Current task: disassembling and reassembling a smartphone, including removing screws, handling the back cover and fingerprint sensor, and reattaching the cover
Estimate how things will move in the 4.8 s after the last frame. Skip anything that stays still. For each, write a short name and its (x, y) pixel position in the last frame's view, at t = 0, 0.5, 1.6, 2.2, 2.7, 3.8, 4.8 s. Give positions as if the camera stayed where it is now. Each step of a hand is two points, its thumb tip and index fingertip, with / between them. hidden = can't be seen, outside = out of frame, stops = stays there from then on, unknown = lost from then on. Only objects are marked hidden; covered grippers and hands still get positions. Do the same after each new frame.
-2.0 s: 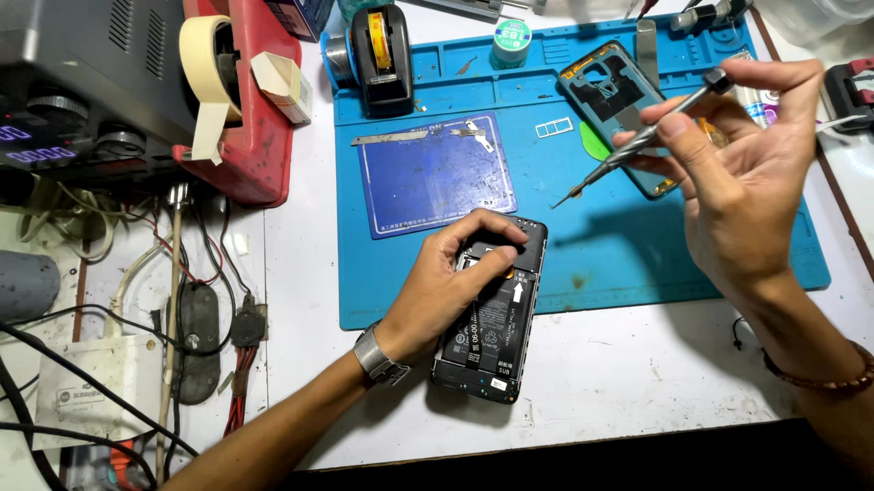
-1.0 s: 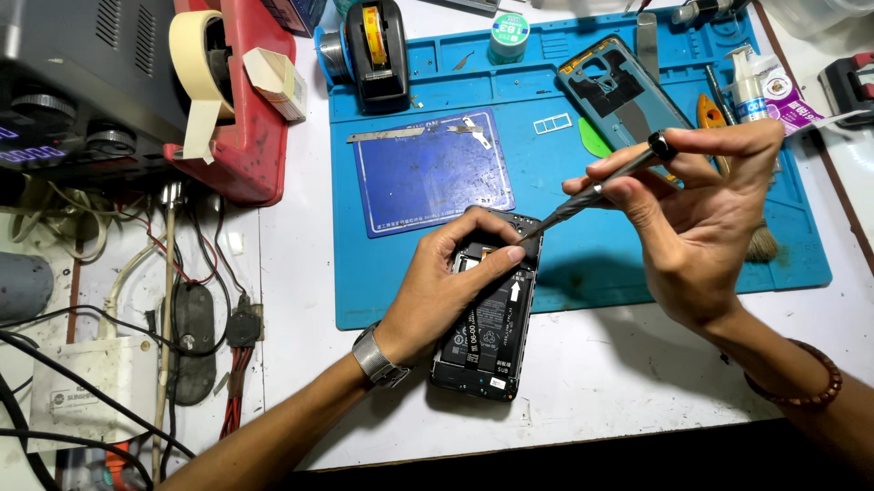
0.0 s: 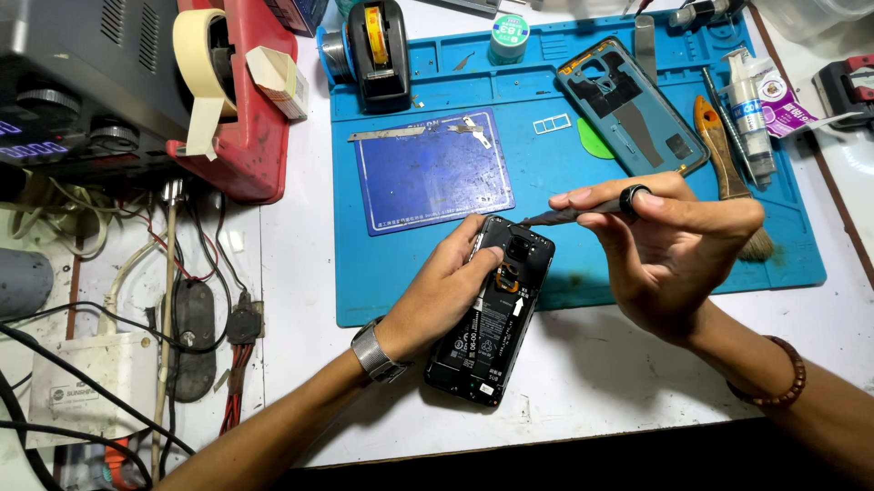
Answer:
black opened smartphone: (490, 311) (491, 311) (496, 294) (489, 297) stops
silver precision screwdriver: (584, 210) (581, 210) (704, 97) (721, 71) (619, 151) (604, 176) (607, 181)
left hand: (500, 248)/(510, 247) (502, 250)/(508, 249) (494, 223)/(505, 205) (491, 208)/(503, 182) (523, 239)/(522, 211) (522, 243)/(512, 250) (522, 240)/(510, 250)
right hand: (590, 215)/(660, 202) (578, 216)/(647, 196) (736, 85)/(840, 62) (741, 51)/(828, 24) (650, 135)/(702, 88) (634, 158)/(694, 120) (635, 171)/(698, 134)

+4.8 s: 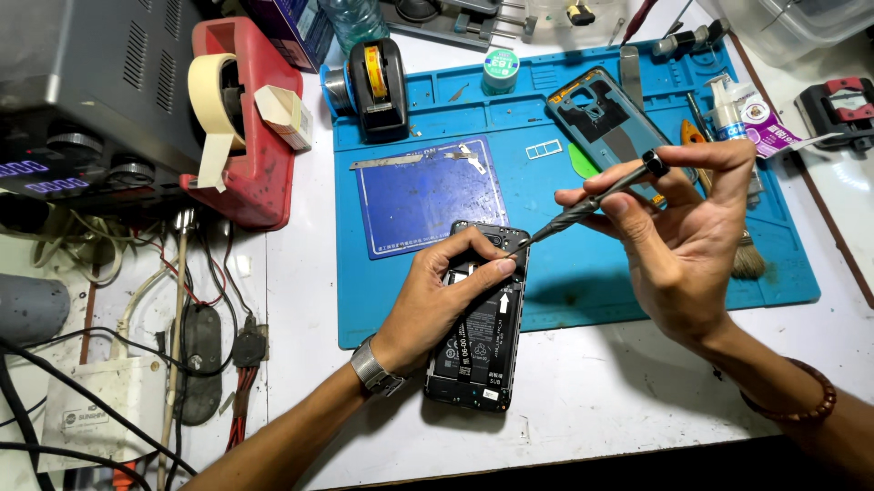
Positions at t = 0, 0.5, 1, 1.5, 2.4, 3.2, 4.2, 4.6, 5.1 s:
black opened smartphone: (478, 316) (477, 319) (478, 316) (481, 312) (485, 306) (488, 290) (477, 308) (472, 307) (470, 305)
silver precision screwdriver: (587, 206) (584, 209) (582, 227) (576, 227) (581, 220) (685, 122) (607, 160) (578, 184) (581, 192)
left hand: (511, 262)/(499, 272) (510, 265)/(499, 275) (474, 247)/(474, 194) (469, 257)/(474, 192) (467, 265)/(463, 203) (471, 242)/(447, 180) (491, 244)/(502, 221) (502, 255)/(502, 244) (490, 244)/(491, 255)
right hand: (613, 196)/(669, 161) (610, 195)/(664, 162) (597, 226)/(646, 205) (589, 227)/(646, 206) (576, 245)/(644, 193) (715, 100)/(802, 80) (638, 139)/(690, 106) (603, 169)/(645, 133) (605, 180)/(664, 154)

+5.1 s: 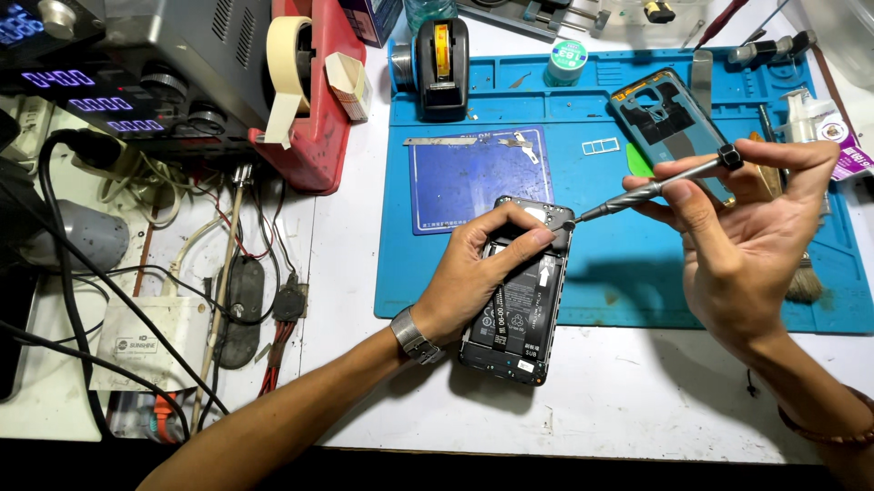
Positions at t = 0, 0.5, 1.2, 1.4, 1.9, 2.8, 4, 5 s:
black opened smartphone: (518, 292) (523, 296) (529, 298) (529, 300) (530, 313) (536, 315) (499, 248) (454, 215)
silver precision screwdriver: (649, 192) (665, 200) (701, 184) (682, 195) (625, 234) (622, 241) (794, 145) hidden
left hand: (547, 233)/(545, 244) (502, 221)/(538, 187) (551, 248)/(542, 200) (545, 256)/(548, 206) (540, 263)/(555, 256) (549, 268)/(559, 266) (479, 199)/(484, 173) (424, 179)/(424, 163)
right hand: (677, 182)/(748, 161) (711, 179)/(793, 172) (745, 162)/(837, 150) (710, 192)/(805, 168) (644, 240)/(710, 227) (611, 265)/(704, 239) (795, 144)/(793, 110) (700, 182)/(733, 108)

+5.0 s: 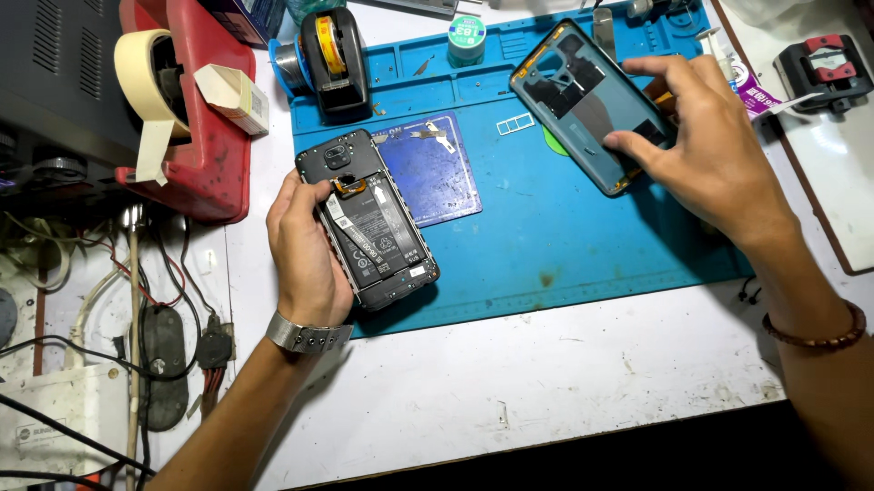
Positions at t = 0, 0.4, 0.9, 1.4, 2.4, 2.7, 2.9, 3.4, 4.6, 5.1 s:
black opened smartphone: (369, 220) (386, 232) (394, 240) (406, 245) (406, 253) stops
teal phone back cover: (593, 108) (588, 117) (561, 150) (563, 158) (558, 223) (518, 244) (500, 241) (385, 156) (518, 275) (519, 285)
long thin side button: hidden hidden hidden hidden hidden hidden (535, 189) (538, 189) (473, 233) hidden
left hand: (330, 186)/(325, 169) (352, 192)/(353, 173) (370, 195)/(373, 172) (396, 202)/(381, 180) (375, 187)/(362, 195) (460, 229)/(454, 207) (444, 224)/(438, 225) (336, 171)/(328, 174) (474, 249)/(473, 245) (475, 254)/(479, 247)
right hand: (611, 144)/(630, 63) (630, 120)/(615, 69) (617, 137)/(584, 114) (606, 157)/(587, 135) (570, 184)/(556, 188) (538, 204)/(520, 204) (554, 172)/(534, 165) (547, 201)/(552, 186) (489, 248)/(498, 233) (492, 247)/(498, 241)

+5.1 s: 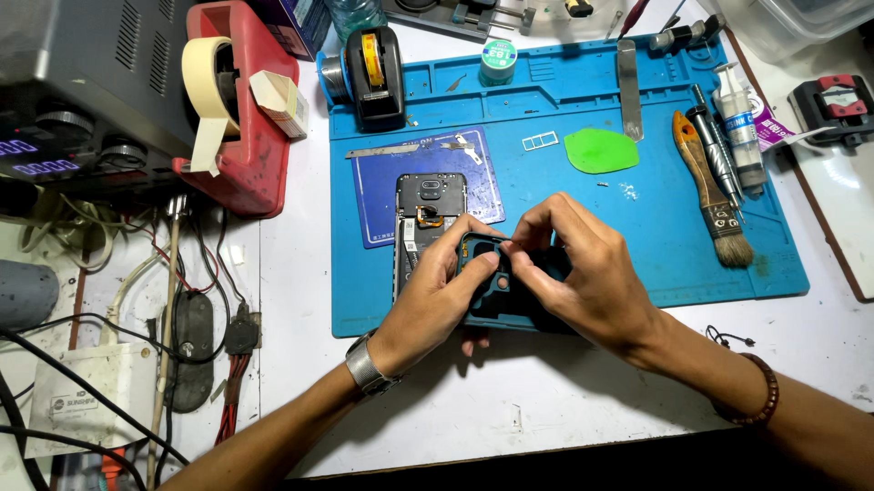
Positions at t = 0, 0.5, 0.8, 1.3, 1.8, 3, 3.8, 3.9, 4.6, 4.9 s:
teal phone back cover: (539, 286) (534, 300) (525, 293) (528, 292) (490, 243) (530, 285) (532, 289) (532, 289) (520, 300) (522, 299)
short small side button: (602, 184) (602, 184) (602, 184) (602, 184) (602, 184) (514, 247) hidden hidden hidden hidden
left hand: (499, 255)/(503, 249) (502, 253)/(499, 259) (481, 244)/(482, 256) (489, 250)/(487, 262) (438, 203)/(432, 219) (480, 248)/(469, 259) (489, 255)/(482, 264) (490, 256)/(483, 265) (487, 246)/(486, 254) (486, 241)/(482, 249)
right hand: (514, 250)/(521, 245) (510, 255)/(516, 248) (512, 256)/(506, 236) (508, 258)/(517, 244) (639, 186)/(632, 167) (523, 255)/(531, 245) (518, 254)/(520, 241) (519, 253)/(519, 243) (518, 261)/(523, 254) (527, 242)/(520, 254)

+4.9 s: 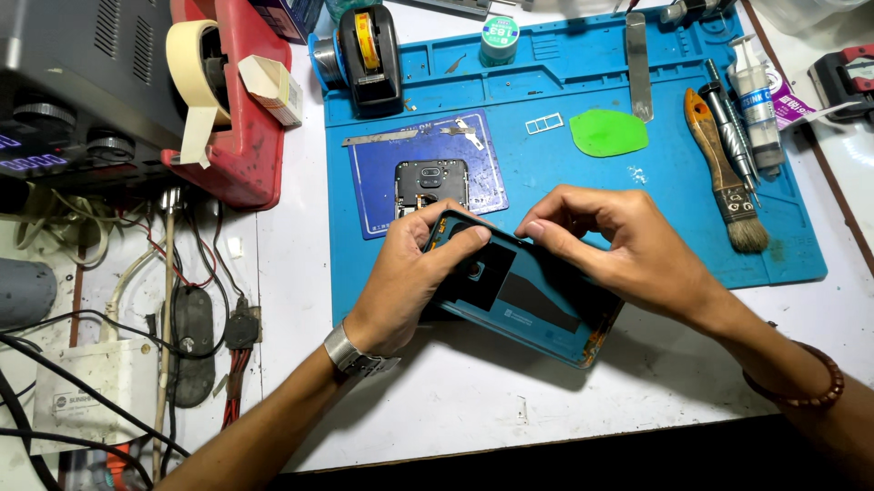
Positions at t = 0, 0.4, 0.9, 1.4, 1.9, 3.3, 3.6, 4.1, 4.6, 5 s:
teal phone back cover: (524, 289) (519, 284) (529, 283) (516, 275) (424, 215) (406, 214) (410, 221) (464, 289) (485, 318) (486, 324)
small piece of clear tape: hidden hidden hidden hidden hidden hidden (383, 102) (492, 205) (500, 259) (497, 263)
left hand: (486, 229)/(482, 238) (487, 228)/(474, 242) (501, 263)/(497, 261) (485, 228)/(468, 245) (383, 158)/(365, 158) (379, 161)/(355, 167) (385, 170)/(371, 173) (448, 224)/(435, 225) (479, 247)/(457, 251) (481, 261)/(464, 263)
right hand: (529, 229)/(522, 241) (521, 258)/(524, 236) (547, 268)/(557, 241) (524, 242)/(538, 203) (418, 94)/(426, 98) (369, 88)/(380, 105) (382, 93)/(394, 103) (509, 204)/(501, 197) (514, 268)/(475, 207) (513, 270)/(481, 226)

